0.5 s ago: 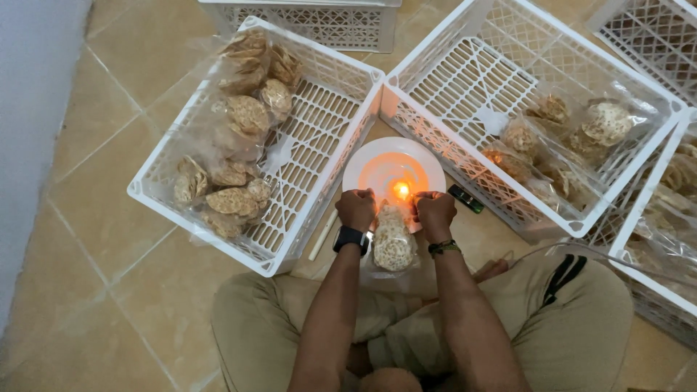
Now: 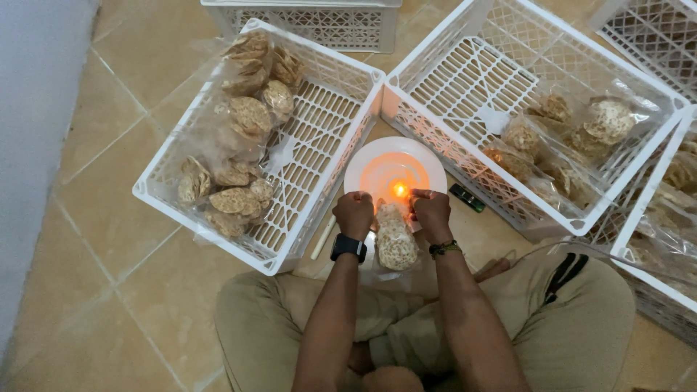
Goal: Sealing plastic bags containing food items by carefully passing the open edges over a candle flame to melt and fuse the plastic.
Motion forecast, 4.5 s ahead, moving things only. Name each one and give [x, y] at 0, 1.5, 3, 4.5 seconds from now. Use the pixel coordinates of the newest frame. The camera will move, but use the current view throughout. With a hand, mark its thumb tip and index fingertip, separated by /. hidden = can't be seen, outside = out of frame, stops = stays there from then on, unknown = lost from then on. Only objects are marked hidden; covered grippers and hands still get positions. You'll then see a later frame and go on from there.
left hand: [364, 195]/[364, 197] [378, 195]/[371, 194] stops
right hand: [411, 202]/[413, 193] [421, 195]/[427, 197] [419, 206]/[423, 207] [425, 198]/[432, 199]

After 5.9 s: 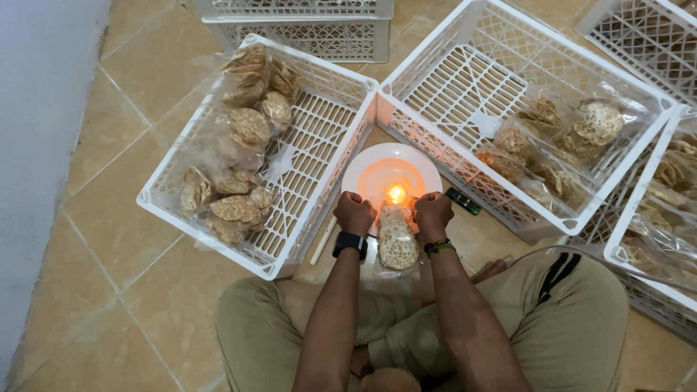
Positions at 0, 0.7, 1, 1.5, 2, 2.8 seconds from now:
clear plastic bag of round chips: [396, 242] [391, 253] [389, 263] [390, 270] [387, 267] [398, 262]
left hand: [365, 205]/[359, 202] [374, 205]/[363, 197] [380, 220]/[377, 217] [387, 227]/[387, 227] [392, 232]/[390, 229] [412, 225]/[413, 221]
right hand: [422, 202]/[419, 202] [402, 208]/[405, 206] [393, 223]/[395, 219] [397, 229]/[399, 223] [405, 226]/[406, 224] [401, 244]/[400, 224]

